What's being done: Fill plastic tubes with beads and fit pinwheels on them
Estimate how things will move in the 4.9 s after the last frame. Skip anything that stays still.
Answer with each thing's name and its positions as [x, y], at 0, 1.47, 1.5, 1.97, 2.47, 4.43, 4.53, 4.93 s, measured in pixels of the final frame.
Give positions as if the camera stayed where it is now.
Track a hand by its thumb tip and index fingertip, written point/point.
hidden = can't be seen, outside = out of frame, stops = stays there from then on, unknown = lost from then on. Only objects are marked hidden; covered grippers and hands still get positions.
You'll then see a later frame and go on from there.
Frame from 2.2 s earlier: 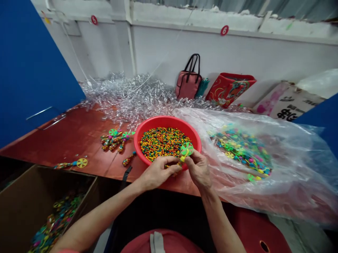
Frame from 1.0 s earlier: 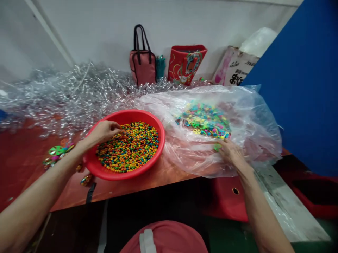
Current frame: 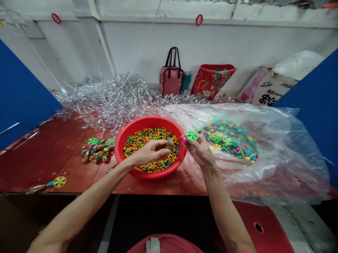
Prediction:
green pinwheel with pink cap: [191, 136] [105, 195] [101, 198] [76, 193] [60, 198] hidden hidden hidden
clear tube filled with beads: [170, 143] [126, 194] [123, 197] [86, 202] [54, 214] hidden hidden hidden
clear plastic bag of colorful pinwheels: [230, 142] [230, 142] [230, 142] [230, 142] [230, 142] [230, 142] [230, 142] [221, 141]
left hand: [172, 150]/[173, 150] [136, 196]/[135, 192] [130, 200]/[134, 196] [89, 198]/[96, 192] [56, 212]/[64, 206] unknown
right hand: [187, 138]/[187, 136] [131, 186]/[133, 188] [127, 189]/[130, 191] [86, 193]/[93, 193] [93, 185]/[95, 178] [39, 250]/outside [73, 237]/[79, 244] [228, 137]/[222, 125]

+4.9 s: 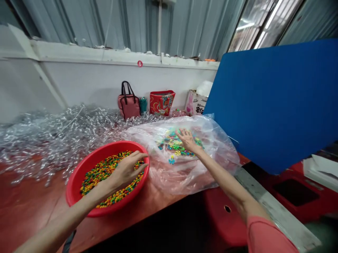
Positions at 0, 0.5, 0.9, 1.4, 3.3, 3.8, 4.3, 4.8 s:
clear plastic bag of colorful pinwheels: [181, 148] [184, 145] [182, 148] [188, 142] [185, 141] [186, 147] [182, 146] [180, 146]
left hand: [146, 164]/[150, 158] [168, 139]/[167, 127] [163, 128]/[163, 129] [172, 111]/[173, 110] unknown
right hand: [181, 144]/[175, 136] [201, 107]/[199, 107] [188, 129]/[189, 116] [204, 105]/[202, 105] [196, 112]/[194, 115] [193, 128]/[191, 130] [182, 136]/[178, 135] [181, 149]/[182, 144]

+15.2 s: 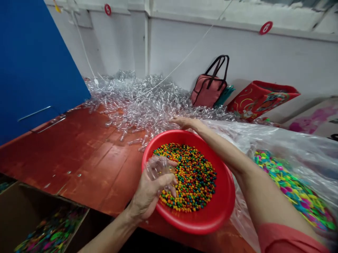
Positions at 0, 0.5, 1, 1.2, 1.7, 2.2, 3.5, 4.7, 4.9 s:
bunch of clear plastic tubes: [158, 169] [151, 165] [148, 165] [155, 166] [152, 168] [150, 169] [148, 169] [148, 171] [153, 172]
clear plastic tube: hidden hidden [205, 152] [210, 210] [210, 210] [210, 210] [210, 210] [192, 213] [192, 209]
left hand: [176, 176]/[169, 164] [169, 170]/[164, 159] [171, 168]/[162, 157] [177, 172]/[165, 157] [173, 174]/[162, 160] [169, 174]/[161, 160] [167, 176]/[160, 162] [171, 176]/[162, 162] [176, 177]/[167, 165]
right hand: [176, 131]/[171, 127] [175, 127]/[172, 124] [182, 135]/[179, 127] [176, 158]/[173, 154] [207, 183]/[198, 176] [202, 179]/[190, 178] [198, 162]/[198, 164] [184, 203]/[183, 206] [181, 194]/[179, 195]

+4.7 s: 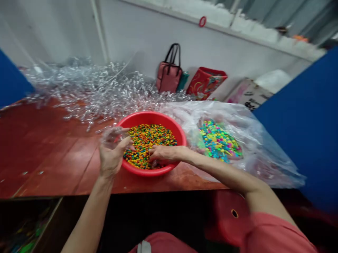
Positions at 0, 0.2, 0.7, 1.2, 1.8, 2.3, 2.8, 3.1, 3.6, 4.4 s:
clear plastic tube: [155, 162] [155, 159] [161, 157] [150, 135] [140, 147] [138, 148] [135, 149] [147, 144] [143, 147] [137, 152]
left hand: [133, 138]/[125, 130] [137, 136]/[129, 131] [137, 138]/[127, 130] [131, 138]/[124, 131] [125, 132]/[118, 125] [124, 132]/[116, 126] stops
right hand: [155, 164]/[155, 167] [153, 159]/[151, 161] [156, 161]/[157, 159] [152, 135]/[150, 135] [147, 148]/[144, 148] [144, 151]/[140, 150] [141, 154]/[133, 156] [153, 148]/[153, 149] unknown

